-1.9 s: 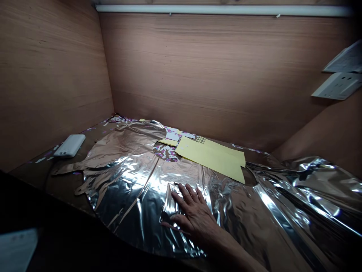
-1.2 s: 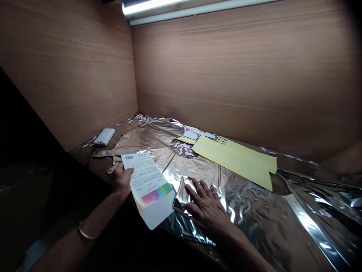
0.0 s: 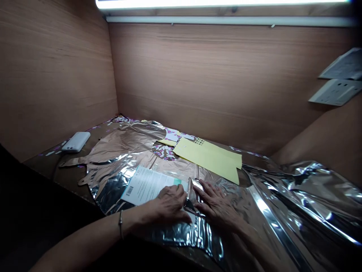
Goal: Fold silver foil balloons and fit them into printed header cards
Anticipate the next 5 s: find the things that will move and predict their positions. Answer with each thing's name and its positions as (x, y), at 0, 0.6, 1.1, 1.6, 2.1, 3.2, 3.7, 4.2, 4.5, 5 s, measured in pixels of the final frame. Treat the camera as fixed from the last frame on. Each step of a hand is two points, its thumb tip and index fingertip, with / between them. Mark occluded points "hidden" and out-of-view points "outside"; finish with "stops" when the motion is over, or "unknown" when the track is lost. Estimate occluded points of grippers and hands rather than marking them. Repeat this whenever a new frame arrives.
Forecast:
small folded silver foil balloon: (193, 196) (192, 196) (192, 198) (204, 197) (207, 200) (205, 202) (203, 206) (199, 200) stops
printed header card sleeve: (154, 192) (155, 190) (151, 191) (162, 192) (165, 192) (165, 192) (164, 192) (164, 191) (165, 189) (169, 187)
left hand: (192, 222)/(183, 199) (188, 217)/(184, 201) (189, 214)/(174, 201) (198, 219)/(191, 200) (203, 224)/(195, 203) (205, 224)/(188, 209) (205, 229)/(199, 212) (203, 225)/(194, 209) (204, 227)/(200, 211) (202, 229)/(209, 215)
right hand: (197, 204)/(194, 187) (196, 205)/(193, 187) (196, 206)/(193, 188) (206, 204)/(204, 188) (210, 208)/(208, 191) (210, 212)/(206, 193) (209, 219)/(200, 199) (200, 208)/(194, 192) (199, 207)/(194, 191) (198, 205)/(195, 191)

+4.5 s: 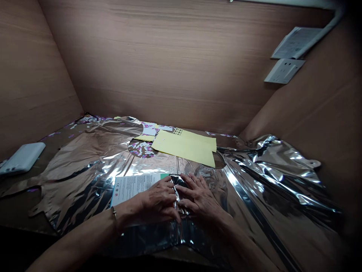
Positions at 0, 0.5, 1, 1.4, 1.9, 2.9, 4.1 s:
printed header card sleeve: (141, 196) (144, 194) (141, 196) (141, 196) (143, 202) (145, 206) (151, 204)
left hand: (184, 227)/(180, 209) (179, 234)/(188, 211) (175, 242)/(183, 213) (177, 236)/(174, 214) (186, 242)/(181, 224) (141, 220)/(143, 188) unknown
right hand: (180, 202)/(174, 187) (178, 202)/(175, 188) (178, 204)/(175, 189) (176, 204)/(174, 188) (168, 211)/(163, 193) (171, 199)/(165, 186) (168, 228)/(159, 218)

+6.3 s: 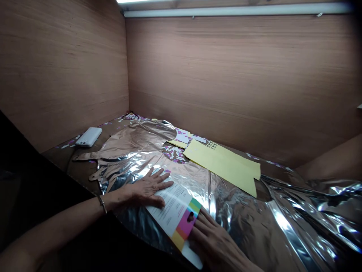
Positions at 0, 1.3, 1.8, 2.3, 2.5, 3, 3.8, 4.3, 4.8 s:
printed header card sleeve: (173, 212) (187, 216) (187, 210) (185, 209) (186, 209) (177, 222) (189, 234) (173, 233) (172, 234)
left hand: (165, 208)/(173, 184) outside/(184, 252) (177, 240)/(185, 235) (181, 239)/(184, 236) (177, 232)/(182, 227) outside/(175, 259) (219, 193)/(222, 198) (202, 197)/(198, 205) (197, 205)/(197, 207)
right hand: (191, 238)/(185, 231) (203, 271)/(189, 248) (209, 248)/(199, 236) (202, 236)/(195, 234) (200, 229)/(197, 231) (192, 271)/(189, 252) (232, 203)/(213, 193) (208, 207)/(194, 193) (201, 209)/(194, 209)

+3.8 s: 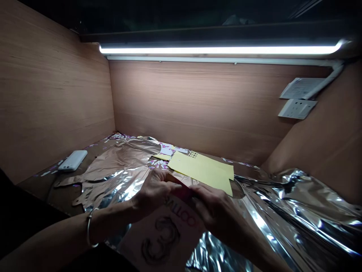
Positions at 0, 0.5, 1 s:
printed header card sleeve: (164, 230) (154, 238) (153, 238)
left hand: (183, 191)/(187, 195) (176, 199)/(173, 206) (172, 206)/(174, 209)
right hand: (196, 198)/(184, 194) (184, 209)/(172, 198) (175, 210)/(172, 212)

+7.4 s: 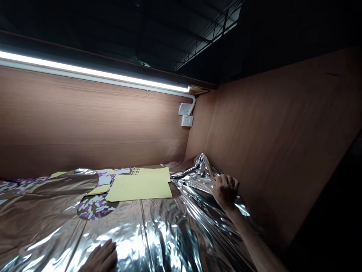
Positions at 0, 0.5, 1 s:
large silver foil number balloon: (161, 230) (167, 237) (162, 242)
right hand: (215, 178)/(215, 181) (187, 227)/(181, 226) (177, 227)/(174, 227)

